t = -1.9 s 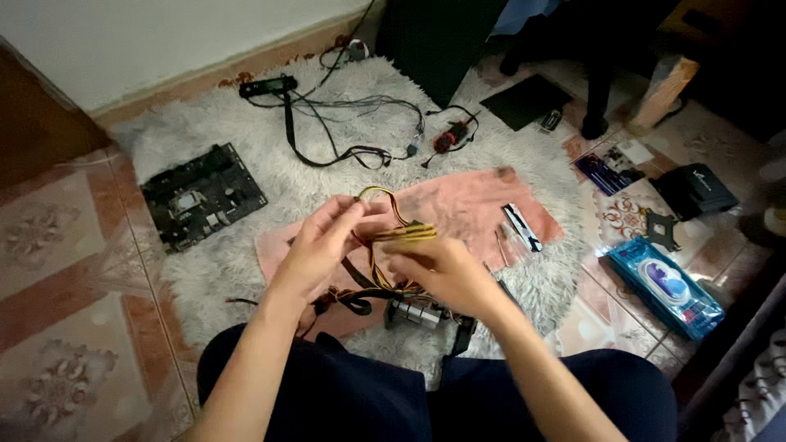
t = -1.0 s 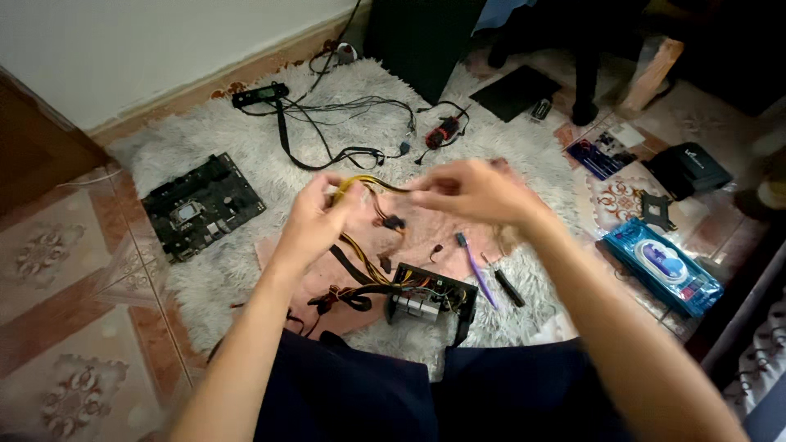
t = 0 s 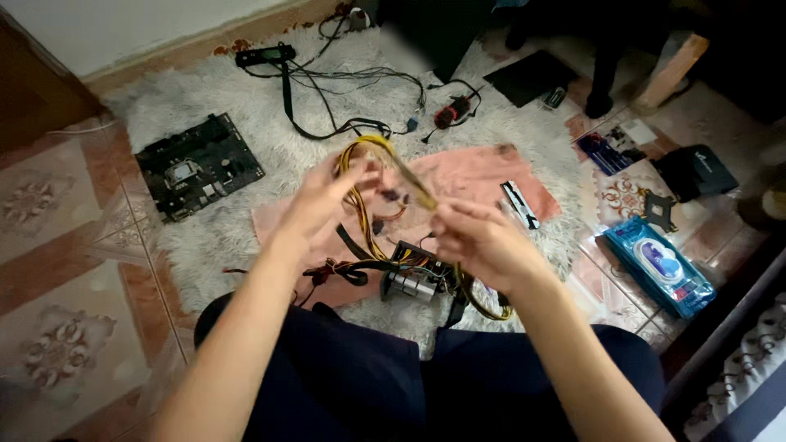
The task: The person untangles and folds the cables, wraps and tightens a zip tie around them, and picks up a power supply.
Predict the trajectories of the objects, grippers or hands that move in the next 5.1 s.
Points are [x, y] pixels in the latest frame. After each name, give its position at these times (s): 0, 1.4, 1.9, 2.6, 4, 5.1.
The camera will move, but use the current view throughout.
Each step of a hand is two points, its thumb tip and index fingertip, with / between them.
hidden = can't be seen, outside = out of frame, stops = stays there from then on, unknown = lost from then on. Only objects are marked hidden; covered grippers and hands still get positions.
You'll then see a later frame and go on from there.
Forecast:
yellow and black power supply cables: [375, 153] [339, 207] [335, 212] [344, 221] [312, 193] [315, 200]
red, yellow and black cable with connectors: [391, 203] [353, 201] [334, 195] [343, 196] [339, 194] [342, 204]
left hand: [345, 167]/[345, 160] [345, 176]/[337, 185] [319, 189]/[314, 186] [292, 164]/[309, 193] [304, 167]/[320, 180] [300, 176]/[307, 197]
right hand: [443, 211]/[427, 209] [425, 245]/[434, 258] [426, 236]/[420, 226] [460, 216]/[461, 196] [322, 213]/[328, 212] [339, 233]/[353, 220]

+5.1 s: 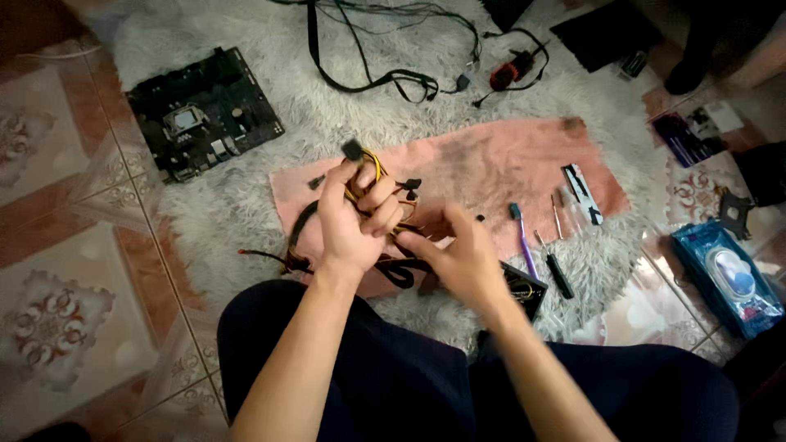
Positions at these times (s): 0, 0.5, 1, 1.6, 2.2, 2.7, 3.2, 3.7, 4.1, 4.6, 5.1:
yellow and black power supply cables: [371, 190] [365, 180] [387, 185] [346, 192] [360, 186] [406, 197] [384, 186] [392, 191] [376, 189] [375, 185] [402, 199]
red, yellow and black cable with connectors: [405, 199] [402, 185] [411, 204] [406, 187] [443, 171] [450, 161] [435, 165] [433, 156] [418, 192] [405, 187] [401, 156]
left hand: [352, 157]/[359, 185] [368, 161]/[352, 202] [391, 171]/[407, 177] [379, 171]/[362, 219] [390, 173]/[367, 220] [427, 195]/[403, 223] [392, 186]/[382, 193] [381, 180]/[397, 190] [377, 174]/[384, 181] [391, 164]/[382, 206] [405, 204]/[423, 208]
right hand: [399, 237]/[417, 219] [385, 235]/[383, 240] [397, 225]/[389, 232] [426, 256]/[431, 216] [470, 178]/[467, 169] [491, 147]/[478, 138] [456, 162]/[447, 131] [458, 144]/[454, 123] [436, 190]/[434, 181] [408, 211]/[401, 196] [410, 184]/[435, 161]

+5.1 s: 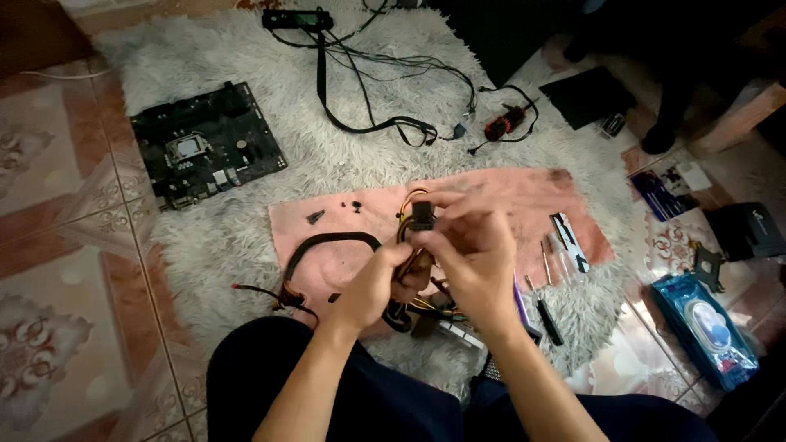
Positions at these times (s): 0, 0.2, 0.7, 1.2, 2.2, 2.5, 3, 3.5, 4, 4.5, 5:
yellow and black power supply cables: [410, 243] [418, 245] [435, 247] [433, 245] [418, 222] [409, 220] [402, 239] [403, 240] [400, 252] [397, 231] [396, 229]
red, yellow and black cable with connectors: [411, 203] [413, 204] [438, 204] [448, 236] [443, 240] [439, 238] [428, 236] [418, 236] [414, 223] [414, 225] [417, 212]
left hand: [411, 247]/[427, 252] [400, 226]/[437, 271] [411, 225]/[428, 191] [411, 219]/[433, 206] [424, 218]/[428, 195] [432, 221]/[428, 208] [427, 214]/[413, 224] [419, 212]/[432, 211] [426, 231]/[411, 244] [423, 215]/[415, 204] [417, 209]/[419, 210]
right hand: [422, 232]/[447, 212] [439, 227]/[441, 193] [473, 232]/[475, 206] [474, 216]/[473, 190] [446, 196]/[444, 183] [437, 196]/[433, 187] [424, 197]/[419, 176] [428, 192]/[420, 181] [424, 198]/[417, 180] [418, 191]/[408, 174] [434, 188]/[427, 170]

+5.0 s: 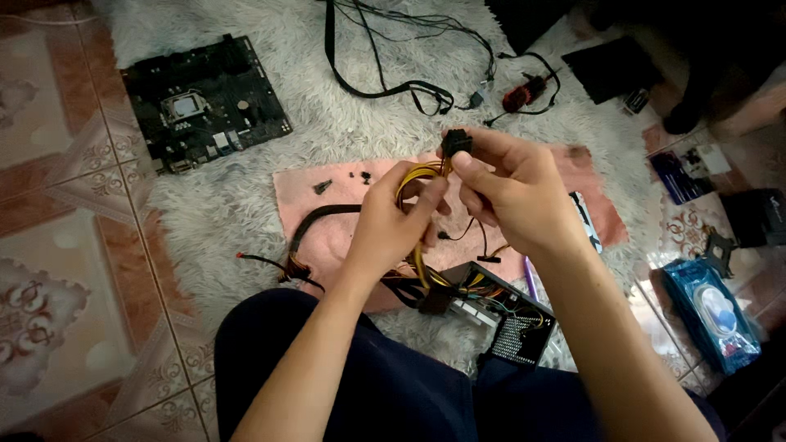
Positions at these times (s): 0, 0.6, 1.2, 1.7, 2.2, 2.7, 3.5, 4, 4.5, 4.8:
yellow and black power supply cables: [418, 203] [482, 200] [452, 200] [430, 200] [447, 195] [488, 207] outside outside stops
red, yellow and black cable with connectors: [442, 184] [464, 154] [455, 177] [470, 179] [452, 187] [442, 201] [401, 207] [430, 231] [487, 218] [697, 153]
left hand: [443, 182]/[444, 183] [449, 190]/[449, 171] [441, 198]/[448, 170] [418, 173]/[425, 159] [428, 182]/[431, 149] [421, 203]/[421, 135] [399, 230]/[394, 176] [408, 273]/[398, 219] [557, 151]/[563, 150] [655, 65]/[635, 81]
right hand: [462, 158]/[455, 138] [507, 143]/[490, 128] [494, 165]/[471, 150] [492, 151]/[485, 123] [485, 178]/[492, 147] [485, 217]/[477, 205] outside [505, 246]/[466, 228] [521, 212]/[478, 230] outside

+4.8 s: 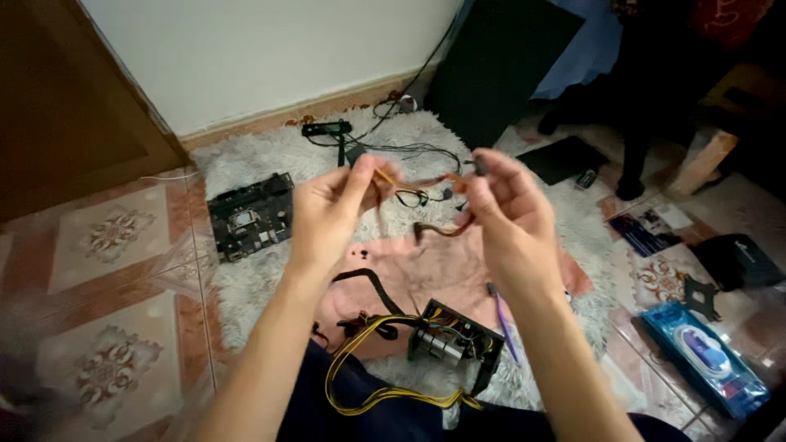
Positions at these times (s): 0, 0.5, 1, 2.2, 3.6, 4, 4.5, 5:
red, yellow and black cable with connectors: [418, 184] [423, 201] [428, 228] [462, 246] [471, 278] [465, 286] [375, 261] [363, 252]
left hand: [371, 157]/[389, 163] [376, 157]/[398, 166] [392, 171]/[411, 180] [418, 203]/[433, 209] [467, 282]/[482, 257] [477, 289]/[490, 274] [337, 215]/[363, 203] [335, 217]/[362, 210]
right hand: [475, 185]/[478, 156] [483, 198]/[481, 176] [509, 255]/[481, 236] [511, 268]/[495, 257] [488, 287]/[486, 269] [474, 301]/[473, 282] [408, 322]/[422, 278] [376, 308]/[380, 276]

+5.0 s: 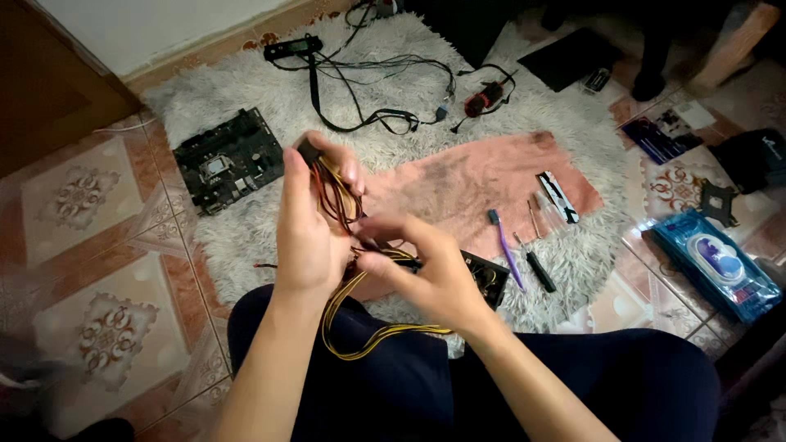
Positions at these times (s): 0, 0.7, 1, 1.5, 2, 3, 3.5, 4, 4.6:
red, yellow and black cable with connectors: [334, 196] [360, 215] [358, 215] [358, 222] [354, 220] [369, 209] [366, 220] [371, 226] [334, 209]
left hand: [290, 156]/[325, 143] [327, 171]/[361, 167] [321, 181]/[352, 171] [310, 179]/[340, 175] [316, 187]/[347, 173] [349, 177]/[367, 169] [341, 171]/[353, 167] [350, 171]/[364, 168] [299, 152]/[311, 148]
right hand: [359, 261]/[361, 223] [355, 244]/[390, 233] [371, 244]/[385, 241] [364, 229]/[375, 217] [372, 239]/[375, 248] [411, 258]/[402, 235] [443, 294]/[435, 229] [437, 285]/[427, 276] [459, 307]/[452, 300]

